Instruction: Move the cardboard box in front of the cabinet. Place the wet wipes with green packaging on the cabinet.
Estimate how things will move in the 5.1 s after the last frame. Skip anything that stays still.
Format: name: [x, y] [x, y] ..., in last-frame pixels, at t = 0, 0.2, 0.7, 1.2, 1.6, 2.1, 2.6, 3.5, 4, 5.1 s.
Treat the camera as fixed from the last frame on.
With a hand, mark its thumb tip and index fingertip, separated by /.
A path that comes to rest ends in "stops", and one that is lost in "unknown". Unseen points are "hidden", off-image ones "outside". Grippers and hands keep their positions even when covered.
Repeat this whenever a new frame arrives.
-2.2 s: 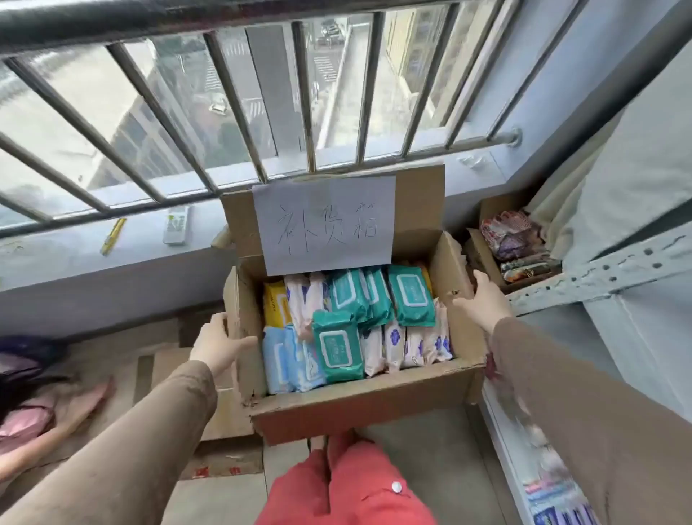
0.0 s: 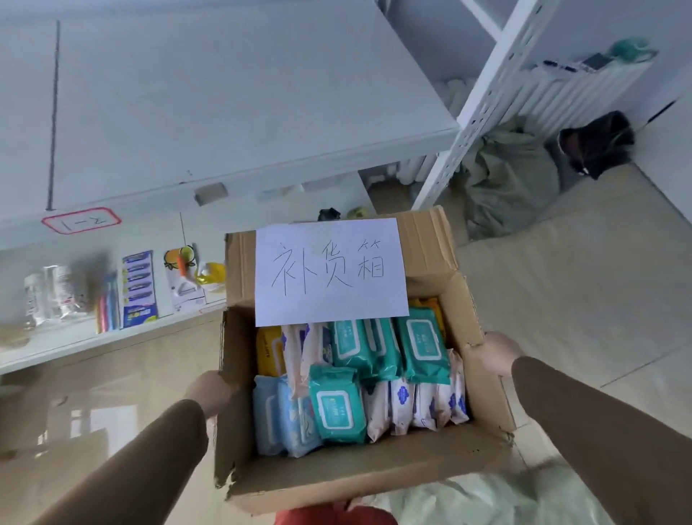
open cardboard box with paper label: [357, 368] [396, 338] [412, 312] [407, 306] [408, 302] [411, 307] stops
green wet wipes pack: [337, 404] [337, 404] [337, 404] [337, 404] [337, 404] [337, 404] [411, 319] [3, 324] outside outside
green wet wipes pack: [350, 343] [350, 343] [350, 343] [350, 343] [350, 343] [350, 343] [417, 269] [86, 246] outside outside
left hand: [240, 380]/[229, 387] [292, 341]/[284, 349] [342, 320]/[331, 329] [347, 316]/[339, 325] [358, 309]/[340, 299] [412, 313]/[403, 287] [406, 331]/[397, 318] outside outside outside
right hand: [467, 346]/[476, 361] [498, 319]/[505, 332] [486, 280]/[498, 286] [471, 274]/[480, 279] [473, 269]/[476, 257] [413, 282]/[417, 275] [404, 289]/[411, 288] [204, 250]/[199, 214] outside outside

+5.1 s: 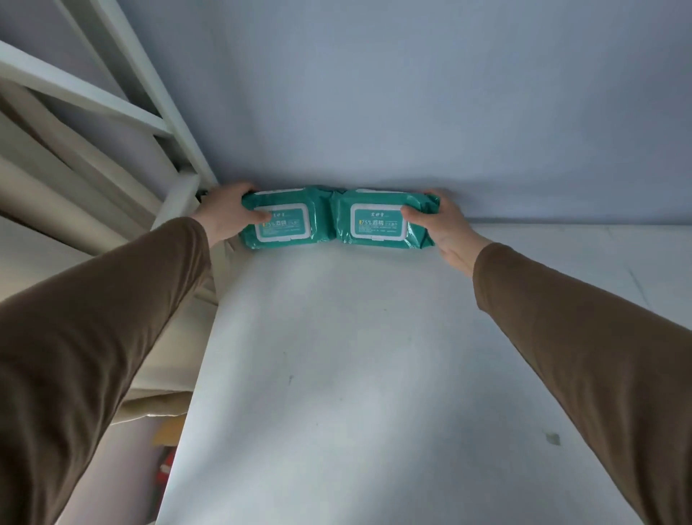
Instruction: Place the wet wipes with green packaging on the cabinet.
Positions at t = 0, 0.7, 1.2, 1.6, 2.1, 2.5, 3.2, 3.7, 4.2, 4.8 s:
green wet wipes pack: [287, 219] [291, 212] [281, 201] stops
green wet wipes pack: [384, 219] [382, 214] [378, 202] stops
left hand: [270, 218]/[262, 205] [287, 232]/[269, 196] [400, 281]/[391, 245] outside outside outside outside outside outside outside
right hand: [400, 213]/[409, 205] [386, 218]/[417, 210] [500, 297]/[513, 269] outside outside outside outside outside outside outside

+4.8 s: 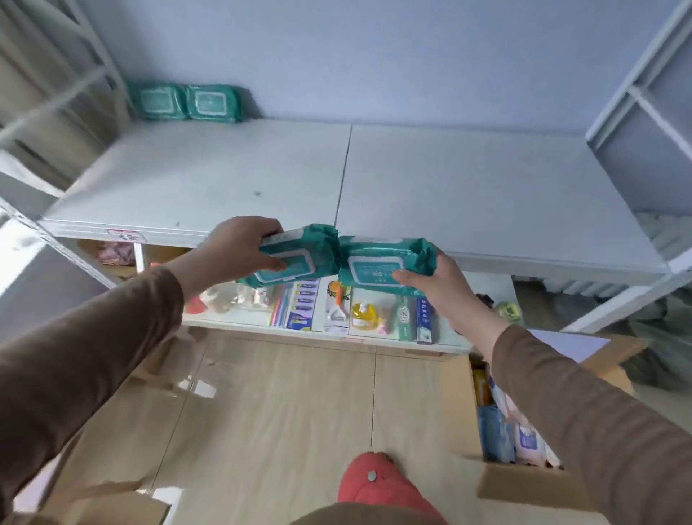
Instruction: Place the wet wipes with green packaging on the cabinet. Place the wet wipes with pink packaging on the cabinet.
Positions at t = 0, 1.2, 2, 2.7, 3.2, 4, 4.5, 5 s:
green wet wipes pack: [294, 257] [147, 111] [160, 110] [151, 108] stops
green wet wipes pack: [386, 265] [203, 107] [208, 112] [203, 104] stops
pink baby wipes pack: hidden hidden hidden hidden hidden [505, 383] [505, 383] [491, 380]
left hand: [283, 265]/[279, 247] [141, 111]/[141, 103] [157, 110]/[158, 94] [211, 127]/[217, 110] [369, 227]/[384, 207] [519, 359]/[529, 348] [513, 391]/[506, 381] [503, 390]/[484, 385]
right hand: [393, 272]/[404, 254] [204, 111]/[214, 107] [212, 119]/[236, 115] [249, 142]/[265, 128] [390, 254]/[404, 242] [572, 407]/[579, 406] [566, 422]/[568, 426] [512, 384]/[512, 402]

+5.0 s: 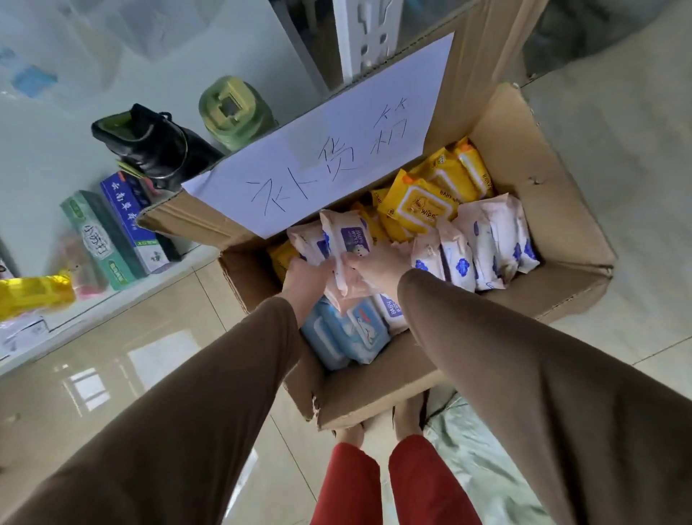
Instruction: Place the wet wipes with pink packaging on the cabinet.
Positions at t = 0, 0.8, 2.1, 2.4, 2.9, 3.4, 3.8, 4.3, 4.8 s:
pink baby wipes pack: [311, 251] outside hidden hidden hidden hidden hidden hidden hidden
pink baby wipes pack: [348, 253] [172, 490] hidden hidden hidden hidden hidden hidden hidden
left hand: [333, 259]/[311, 262] outside unknown
right hand: [335, 248]/[362, 260] outside/[234, 381] unknown

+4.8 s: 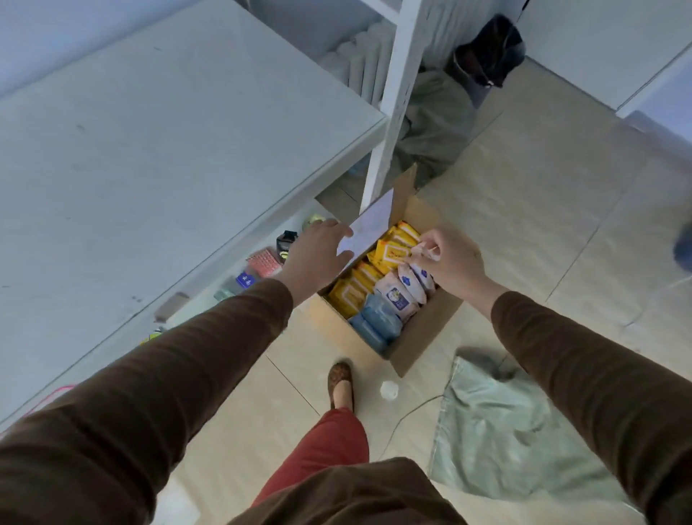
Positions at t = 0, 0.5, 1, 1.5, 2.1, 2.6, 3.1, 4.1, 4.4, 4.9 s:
pink baby wipes pack: [397, 297] [397, 297] [397, 297] [401, 296] [390, 300] [293, 335] outside outside outside outside
pink baby wipes pack: [412, 284] [412, 284] [412, 284] [408, 282] [408, 278] [352, 289] [13, 297] outside outside outside
left hand: [350, 249]/[350, 233] [394, 283]/[392, 270] [392, 289]/[400, 281] [387, 292]/[398, 283] [381, 304]/[386, 297] [286, 350]/[275, 339] outside outside outside outside
right hand: [415, 255]/[422, 238] [434, 278]/[436, 271] [425, 286]/[427, 284] [406, 288]/[410, 285] [407, 286]/[409, 277] [369, 300]/[366, 291] [90, 286]/[83, 262] outside outside outside

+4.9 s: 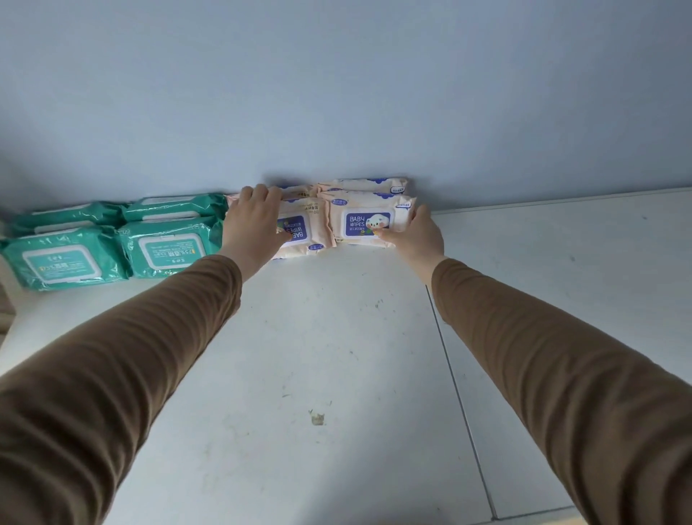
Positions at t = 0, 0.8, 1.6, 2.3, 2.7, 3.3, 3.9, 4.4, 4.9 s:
pink baby wipes pack: outside outside outside outside outside outside outside outside [379, 365]
pink baby wipes pack: outside outside outside outside outside [644, 519] outside outside [505, 330]
left hand: [287, 236]/[275, 205] outside/[689, 424] outside outside outside outside outside outside [405, 406]/[392, 391]
right hand: [376, 230]/[406, 221] outside outside outside outside outside outside outside [557, 369]/[542, 338]

